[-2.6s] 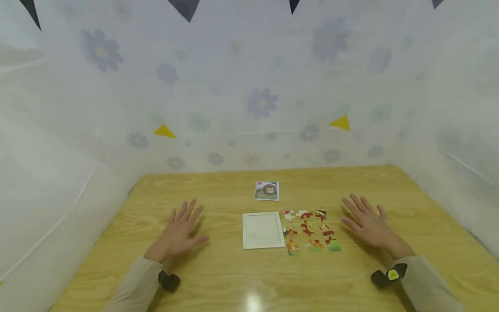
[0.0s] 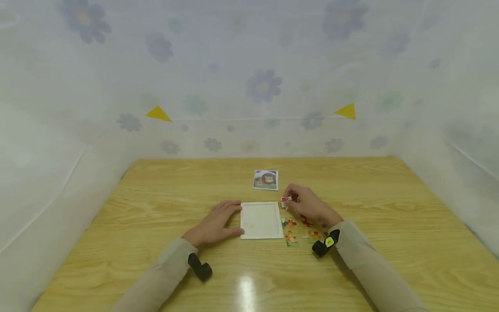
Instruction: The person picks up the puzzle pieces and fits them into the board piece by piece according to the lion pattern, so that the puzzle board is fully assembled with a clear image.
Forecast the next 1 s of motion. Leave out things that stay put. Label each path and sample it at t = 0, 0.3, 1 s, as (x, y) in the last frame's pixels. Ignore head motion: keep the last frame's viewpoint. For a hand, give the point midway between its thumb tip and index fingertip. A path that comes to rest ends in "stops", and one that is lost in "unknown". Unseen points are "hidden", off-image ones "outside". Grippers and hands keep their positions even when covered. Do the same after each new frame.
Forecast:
white corner puzzle piece with pink mark: (286, 202) (277, 201) (255, 208)
right hand: (286, 201) (278, 201) (255, 207)

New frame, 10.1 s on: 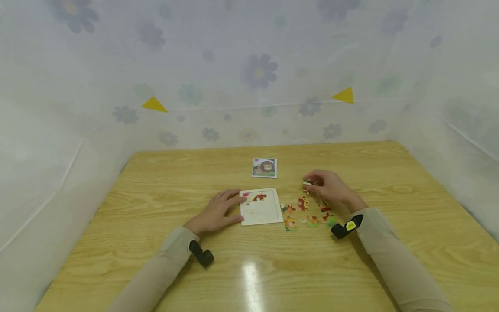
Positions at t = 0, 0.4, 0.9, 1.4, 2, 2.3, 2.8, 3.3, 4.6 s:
puzzle piece with dark corner and mane: (307, 186) (288, 189) (273, 195) (268, 195) (269, 195) (268, 195) (268, 195) (268, 195) hidden
puzzle piece with green and orange patches: (288, 208) (288, 208) (288, 208) (288, 208) (288, 208) (288, 208) (287, 206) (288, 200) (250, 206)
right hand: (307, 184) (289, 187) (272, 191) (268, 192) (270, 190) (279, 188) (291, 207) (291, 200) (253, 202)

